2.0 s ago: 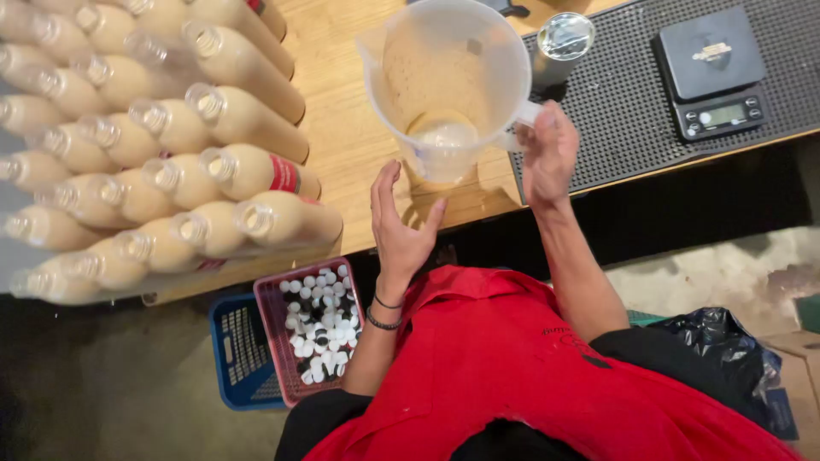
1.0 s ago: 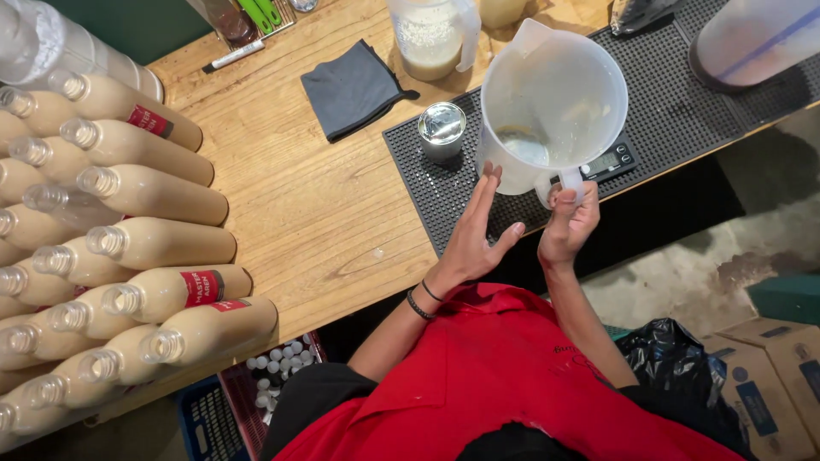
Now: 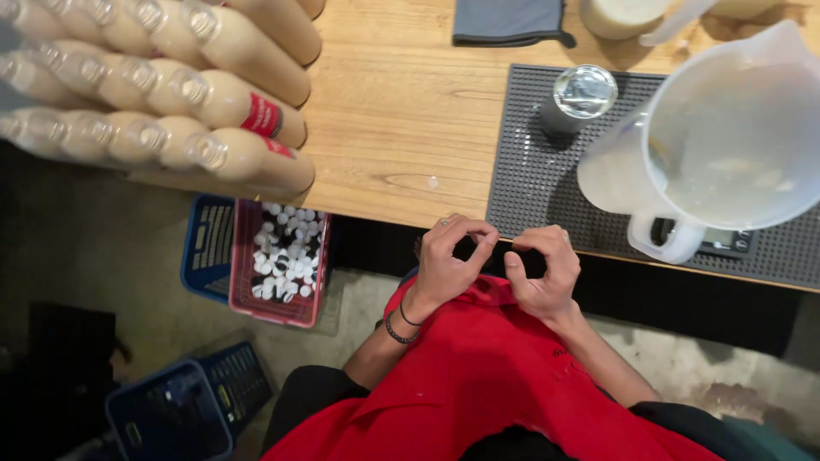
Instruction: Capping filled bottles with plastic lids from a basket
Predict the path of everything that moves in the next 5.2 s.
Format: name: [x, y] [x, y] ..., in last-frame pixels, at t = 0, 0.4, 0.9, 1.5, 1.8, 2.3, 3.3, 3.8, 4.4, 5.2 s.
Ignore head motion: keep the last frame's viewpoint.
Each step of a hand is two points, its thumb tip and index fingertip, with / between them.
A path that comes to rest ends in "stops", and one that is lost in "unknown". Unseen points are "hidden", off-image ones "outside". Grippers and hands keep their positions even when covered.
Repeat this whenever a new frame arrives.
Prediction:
pink basket of bottle caps: [282, 259] [282, 259] [282, 259] [280, 245] [266, 264] [305, 333] [324, 293] [393, 163] [330, 152] [330, 152]
left hand: [498, 234]/[496, 233] [378, 256]/[387, 259] [244, 316]/[255, 310] [230, 341]/[241, 337] [205, 342]/[203, 334] [263, 371]/[261, 354] [275, 303]/[258, 241] [350, 225]/[327, 179] [331, 232]/[322, 207] [393, 223]/[395, 194]
right hand: [508, 250]/[515, 241] [400, 260]/[393, 254] [321, 277]/[328, 268] [319, 264]/[324, 263] [319, 274]/[317, 269] [379, 350]/[384, 348] [501, 227]/[499, 203] [516, 132]/[517, 122] [398, 229]/[411, 189] [425, 209]/[420, 186]

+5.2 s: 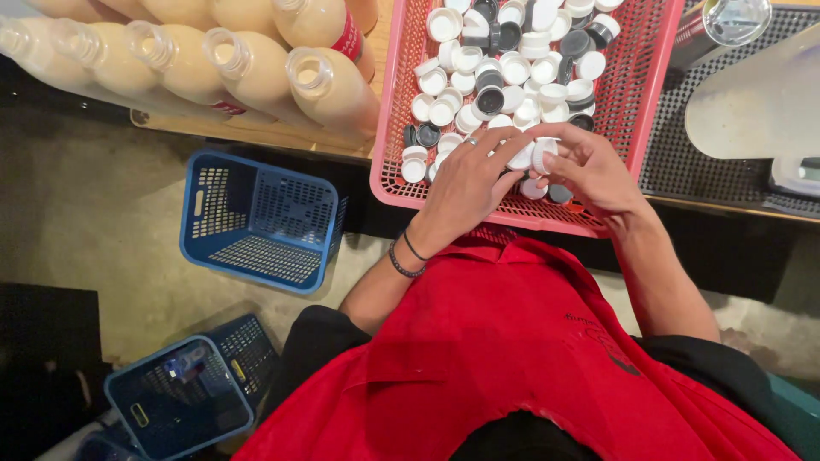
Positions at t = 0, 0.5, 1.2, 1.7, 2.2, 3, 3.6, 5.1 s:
white bottle cap: [545, 154] [533, 159] [525, 110] [512, 113] [514, 123] [107, 87] outside [55, 35]
left hand: [521, 172]/[535, 137] [517, 187]/[502, 153] [472, 151]/[459, 116] [499, 173]/[474, 103] [465, 190]/[442, 163] [3, 100]/outside [49, 57]/outside [48, 46]/[13, 11]
right hand: [544, 157]/[533, 131] [523, 144]/[519, 138] [509, 104]/[504, 114] [511, 127]/[507, 100] [519, 144]/[510, 109] [155, 105]/[78, 58] outside [94, 22]/outside

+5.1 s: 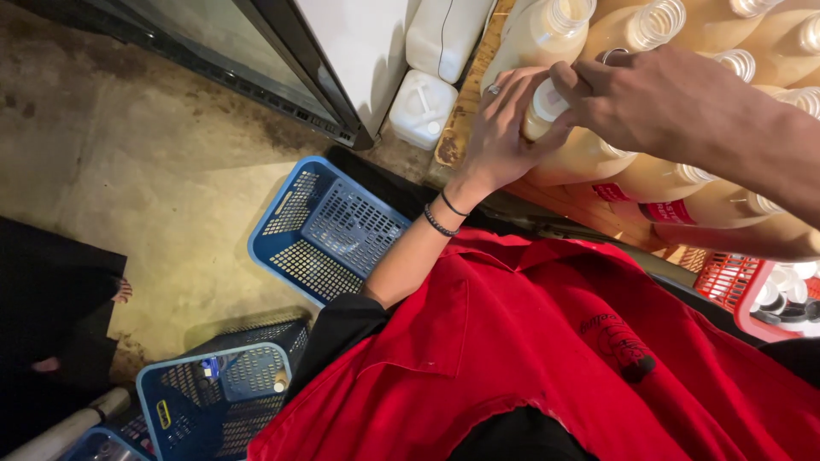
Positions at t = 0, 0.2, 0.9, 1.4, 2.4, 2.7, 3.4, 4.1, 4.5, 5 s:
white bottle cap: hidden hidden hidden hidden hidden hidden [729, 233] [776, 249] [722, 53] [569, 11]
left hand: [569, 117]/[557, 76] [569, 119]/[557, 84] [564, 124]/[556, 77] [571, 123]/[553, 78] [571, 123]/[552, 80] [573, 118]/[562, 79] [740, 259]/[760, 228] [776, 269]/[803, 236] [631, 99]/[627, 45] [570, 55]/outside
right hand: [616, 106]/[568, 66] [619, 90]/[552, 77] [562, 121]/[591, 94] [561, 139]/[578, 72] [544, 133]/[587, 76] [558, 124]/[599, 78] [738, 192]/[696, 181] [746, 266]/[747, 207] [707, 84]/[726, 21] [561, 30]/outside

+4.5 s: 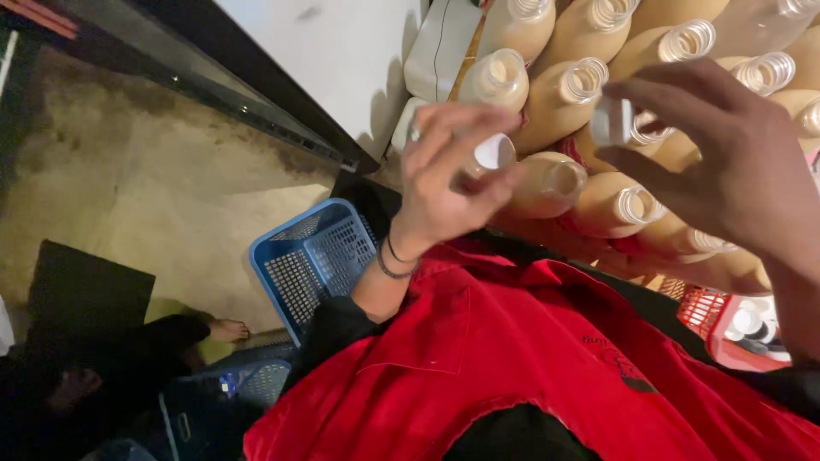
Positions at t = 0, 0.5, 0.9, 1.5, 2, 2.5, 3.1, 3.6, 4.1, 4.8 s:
white bottle cap: [610, 122] [498, 71] [501, 75] [487, 86] [498, 78] [506, 73] stops
left hand: [523, 166]/[513, 122] [505, 110]/[508, 48] [498, 107]/[506, 51] [491, 123]/[499, 64] [491, 112]/[503, 48] [503, 189]/[509, 121] [501, 181]/[508, 129] stops
right hand: [603, 146]/[608, 95] [493, 90]/[503, 57] [500, 91]/[536, 70] [512, 97]/[523, 82] [487, 99]/[532, 67] [498, 187]/[499, 158] [505, 189]/[501, 163] [511, 188]/[503, 163] [529, 180]/[507, 161] [502, 157]/[500, 141]

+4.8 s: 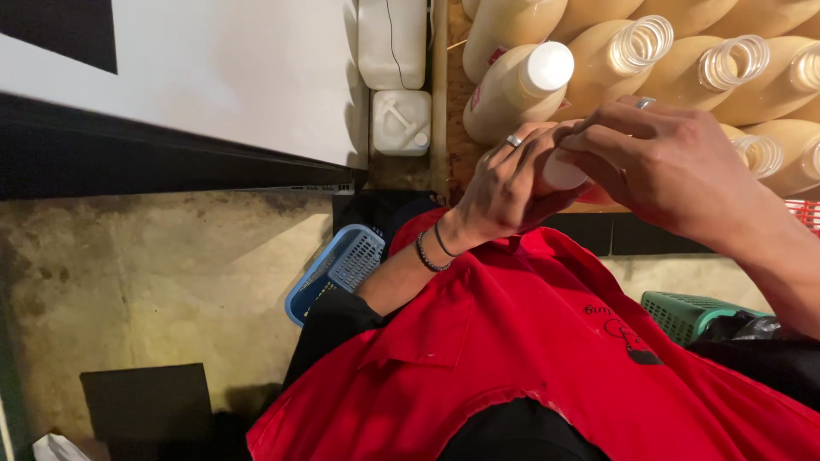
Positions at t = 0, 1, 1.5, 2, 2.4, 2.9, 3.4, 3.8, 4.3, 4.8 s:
left hand: [580, 185]/[571, 129] [587, 191]/[568, 126] [581, 190]/[565, 126] [583, 184]/[569, 128] [589, 187]/[568, 124] [653, 298]/[656, 271] [776, 315]/[774, 308] outside outside outside
right hand: [575, 159]/[565, 141] [583, 155]/[565, 137] [579, 153]/[562, 136] [583, 163]/[577, 154] [576, 139]/[564, 130] [649, 275]/[670, 302] [790, 308]/[788, 303] outside [814, 204]/outside outside

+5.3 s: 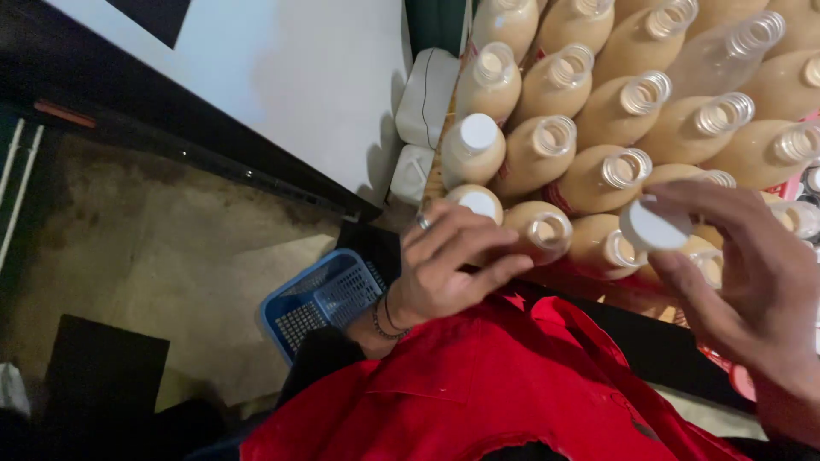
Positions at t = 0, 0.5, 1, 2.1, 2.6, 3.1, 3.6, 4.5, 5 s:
white bottle cap: [655, 225] [484, 63] [494, 71] [496, 83] [494, 78] stops
nested black and white caps: hidden hidden hidden hidden hidden hidden hidden [743, 327] outside
left hand: [529, 260]/[515, 234] [458, 112]/[492, 40] [479, 109]/[502, 60] [464, 116]/[496, 62] [485, 125]/[500, 57] [471, 116]/[497, 67] [496, 140]/[497, 93] [817, 457]/outside outside
right hand: [661, 247]/[665, 192] [475, 80]/[494, 59] [471, 86]/[535, 86] [500, 95]/[535, 99] [462, 102]/[519, 65] [464, 84]/[525, 83] [655, 170]/[704, 205] [732, 336]/[754, 317] outside

